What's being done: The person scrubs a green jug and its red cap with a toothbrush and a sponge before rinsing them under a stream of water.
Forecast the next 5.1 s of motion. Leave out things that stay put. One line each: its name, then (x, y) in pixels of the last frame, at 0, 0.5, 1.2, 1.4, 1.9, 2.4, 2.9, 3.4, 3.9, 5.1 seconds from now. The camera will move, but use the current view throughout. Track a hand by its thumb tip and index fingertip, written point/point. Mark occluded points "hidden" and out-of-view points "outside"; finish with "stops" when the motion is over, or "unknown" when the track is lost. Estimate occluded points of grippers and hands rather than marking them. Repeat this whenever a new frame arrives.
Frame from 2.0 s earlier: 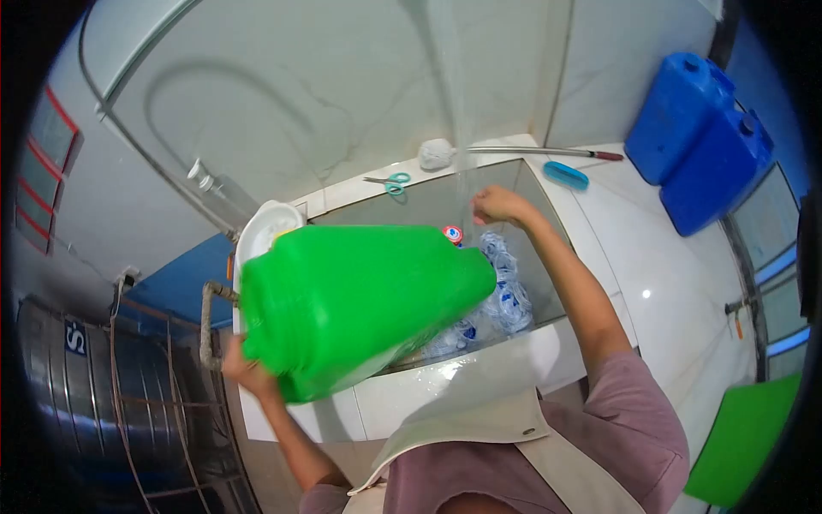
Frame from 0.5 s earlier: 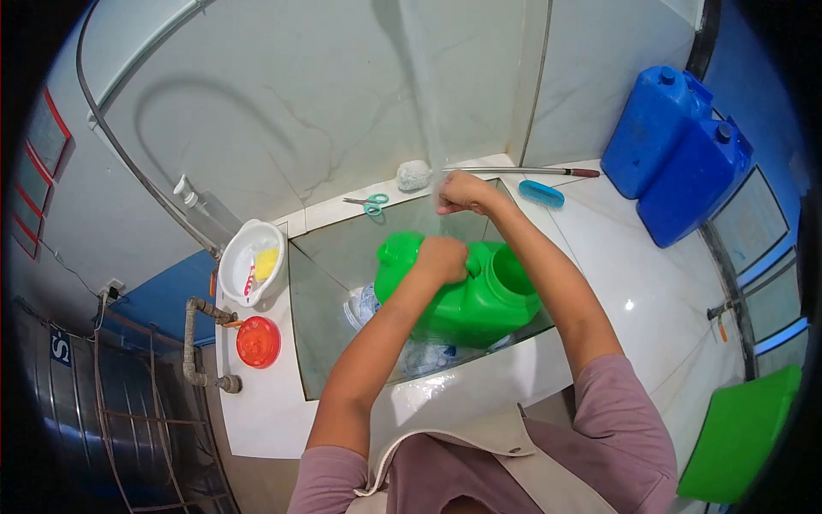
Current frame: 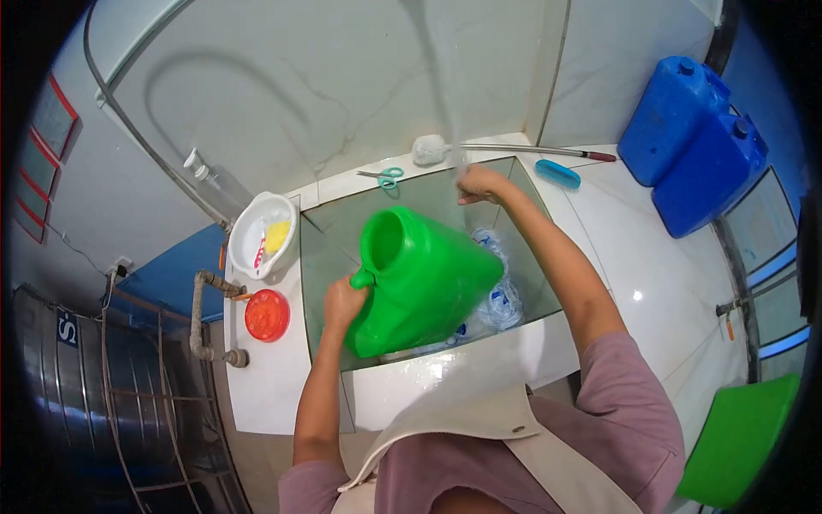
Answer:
green plastic jug: (421, 283) (419, 272) (428, 255) (422, 258) (390, 284) (377, 295) (374, 296) (381, 281) (388, 281) (384, 272)
red and white toothbrush: (261, 249) (261, 249) (261, 249) (261, 249) (261, 249) (261, 249) (258, 233) (374, 249) (374, 215) (384, 251)
left hand: (370, 282)/(363, 281) (400, 238)/(401, 242) (451, 187)/(446, 183) (426, 198)/(426, 196) (358, 281)/(356, 278) (346, 288)/(340, 288) (346, 290)/(336, 283) (353, 283)/(346, 275) (366, 279)/(356, 276) (364, 274)/(356, 266)
right hand: (460, 187)/(459, 190) (456, 185)/(453, 184) (456, 166)/(453, 169) (458, 170)/(456, 171) (450, 210)/(448, 213) (307, 235)/(307, 228) (276, 233)/(272, 223) (395, 243)/(393, 242) (398, 245)/(402, 238) (414, 255)/(417, 249)

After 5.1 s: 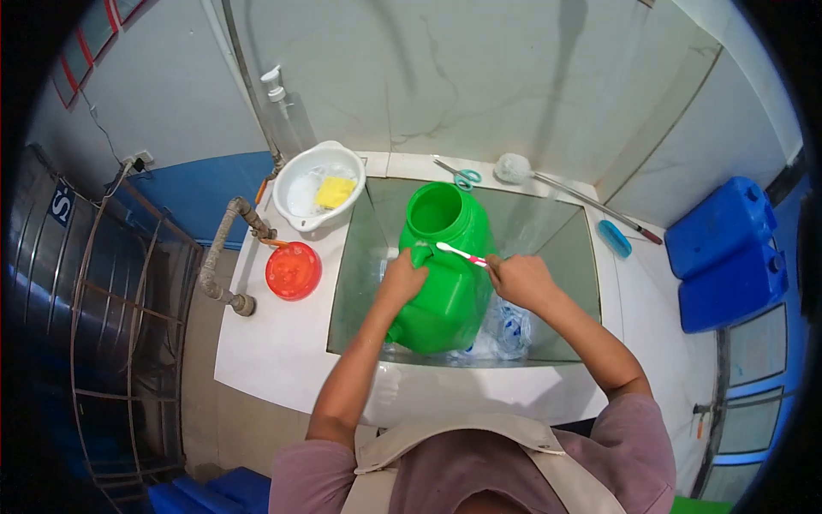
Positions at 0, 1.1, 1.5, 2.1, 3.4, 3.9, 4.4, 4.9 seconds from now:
green plastic jug: (443, 272) (481, 269) (477, 266) (409, 293) (451, 288) (454, 283) (456, 289) (458, 292)
red and white toothbrush: (465, 256) (317, 187) (317, 187) (306, 179) (491, 257) (524, 276) (513, 268) (525, 269)
left hand: (423, 267)/(415, 256) (498, 219)/(500, 224) (489, 208)/(497, 211) (424, 268)/(442, 262) (430, 241)/(450, 236) (430, 238)/(448, 234) (430, 244)/(450, 240) (431, 251)/(452, 245)
right hand: (493, 271)/(495, 265) (544, 202)/(538, 201) (544, 207)/(539, 208) (325, 194)/(327, 190) (491, 304)/(494, 269) (520, 312)/(519, 284) (518, 294)/(511, 278) (535, 295)/(527, 277)

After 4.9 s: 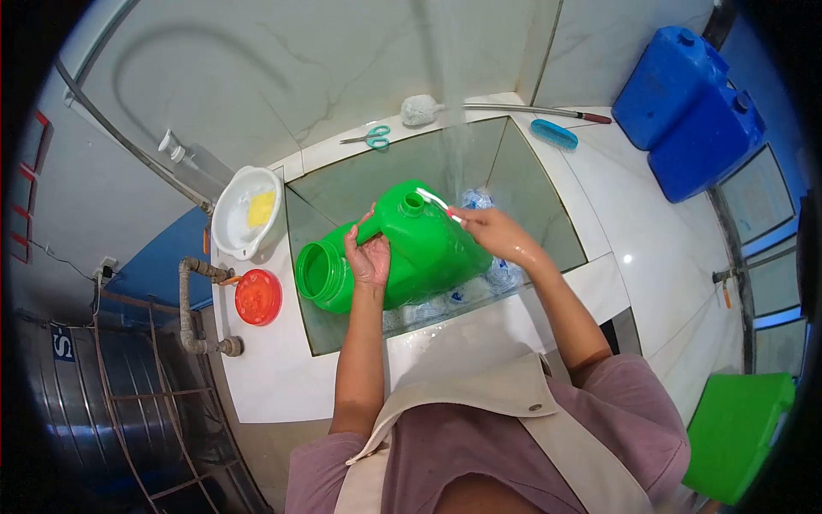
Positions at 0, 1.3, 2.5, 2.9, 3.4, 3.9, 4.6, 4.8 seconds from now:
green plastic jug: (398, 253) (393, 258) (394, 263) (397, 259) (394, 258) (394, 260) (377, 268) (370, 270)
red and white toothbrush: (442, 206) (426, 210) (422, 221) (439, 220) (418, 216) (401, 218) (360, 244) (380, 236)
left hand: (354, 226)/(374, 212) (357, 237)/(378, 223) (360, 247)/(379, 234) (358, 243)/(377, 230) (359, 243)/(378, 230) (356, 241)/(377, 228) (317, 260)/(370, 227) (315, 260)/(369, 225)
right hand: (469, 226)/(456, 212) (444, 206)/(453, 214) (450, 196)/(433, 200) (467, 199)/(452, 208) (454, 181)/(446, 187) (441, 200)/(422, 207) (399, 212)/(382, 224) (409, 206)/(391, 221)

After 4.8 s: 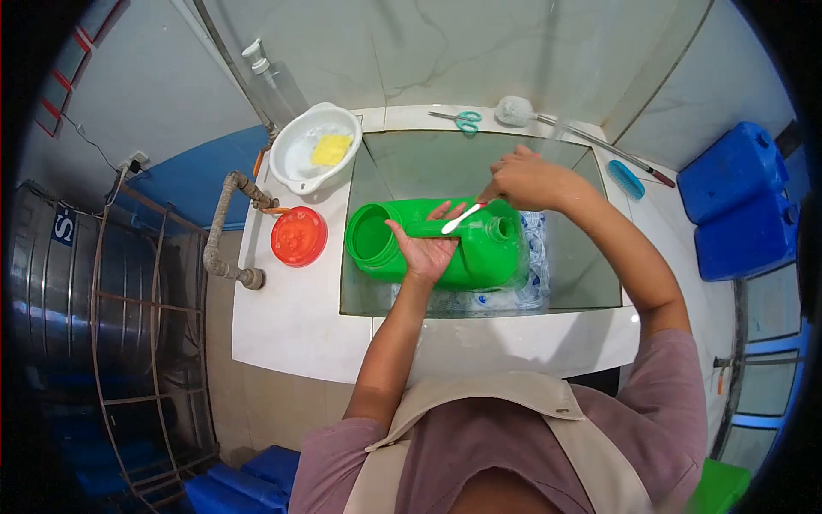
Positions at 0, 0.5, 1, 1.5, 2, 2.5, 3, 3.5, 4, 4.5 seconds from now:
green plastic jug: (439, 245) (435, 247) (439, 245) (459, 246) (465, 242) (456, 242) (445, 231) (470, 230) (458, 231) (385, 247)
red and white toothbrush: (465, 216) (471, 217) (442, 220) (512, 225) (503, 237) (497, 199) (408, 165) (333, 142) stops
blue scrub brush: (625, 179) (625, 179) (625, 179) (625, 179) (625, 179) (625, 179) (625, 179) (624, 173) (510, 200) hidden
left hand: (386, 217)/(451, 201) (387, 220)/(452, 203) (387, 220)/(446, 200) (408, 218)/(448, 202) (413, 209)/(451, 192) (447, 220)/(454, 214) (426, 216)/(416, 214) (425, 228)/(408, 198) (370, 299)/(365, 250) (296, 354)/(290, 352)
right hand: (504, 197)/(479, 205) (503, 197)/(482, 206) (481, 204)/(463, 209) (546, 229)/(529, 224) (534, 264)/(522, 250) (539, 223)/(515, 206) (332, 154)/(339, 128) (620, 173)/(626, 167) (517, 186)/(512, 189) (470, 182)/(454, 185)

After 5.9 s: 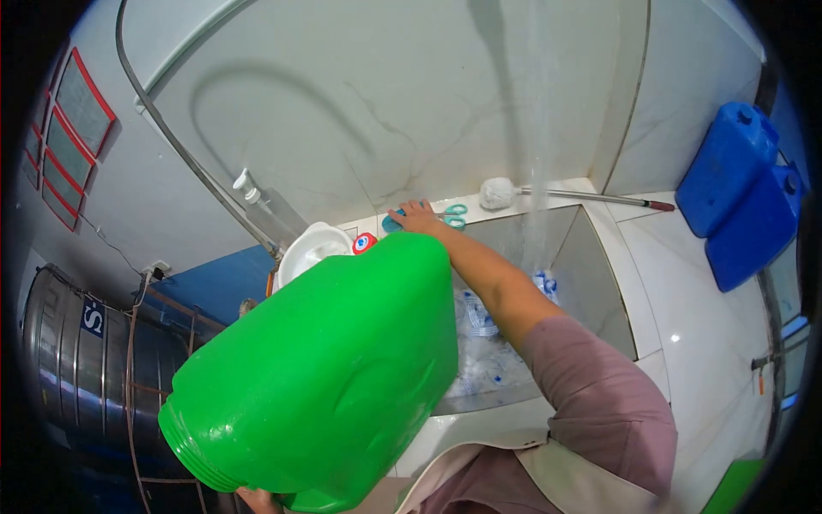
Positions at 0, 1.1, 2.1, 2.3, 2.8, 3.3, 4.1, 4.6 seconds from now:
green plastic jug: (327, 373) (505, 347) (540, 338) (540, 343) (546, 351) stops
left hand: (251, 460)/(243, 455) (491, 346)/(495, 331) (542, 315)/(544, 308) (546, 321)/(549, 314) (578, 360)/(580, 349) (581, 362)/(584, 347) (582, 363)/(584, 353) (582, 364)/(582, 354)
right hand: (398, 228)/(388, 206) (542, 236)/(541, 242) (536, 234)/(532, 236) (534, 240)/(531, 243) (527, 253)/(526, 253) (522, 258)/(522, 256) stops

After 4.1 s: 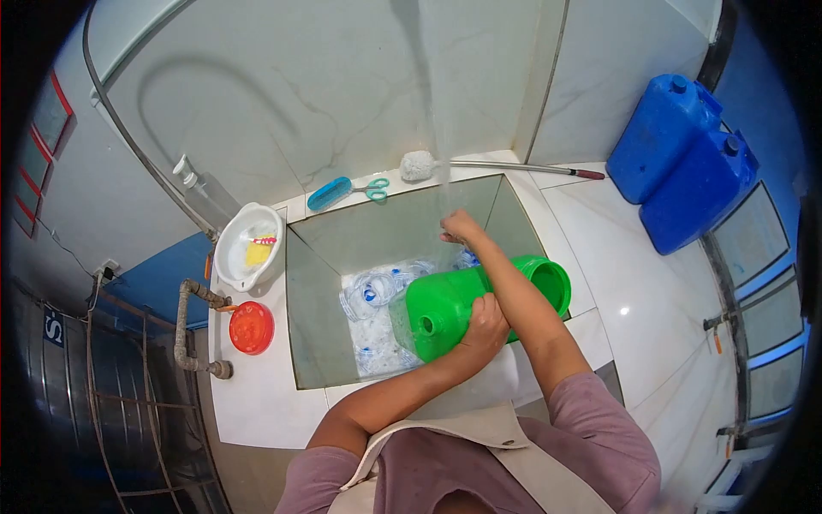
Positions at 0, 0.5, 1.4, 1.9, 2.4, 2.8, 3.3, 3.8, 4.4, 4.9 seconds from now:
green plastic jug: (470, 303) (470, 307) (460, 275) (457, 261) (441, 259) (431, 263) (418, 268) (426, 261) (448, 255) (451, 252)
left hand: (506, 318)/(506, 308) (505, 319)/(505, 309) (483, 242)/(484, 231) (470, 211)/(470, 197) (440, 213)/(428, 200) (426, 239)/(415, 231) (390, 260)/(379, 257) (402, 236)/(391, 239) (457, 194)/(452, 183) (471, 202)/(466, 185)
right hand: (443, 224)/(444, 224) (441, 223)/(443, 222) (432, 179)/(429, 183) (427, 171)/(421, 177) (428, 169)/(424, 176) (429, 172)/(422, 176) (429, 167)/(428, 176) (427, 160)/(420, 170) (427, 157)/(418, 164) (422, 163)/(411, 169)

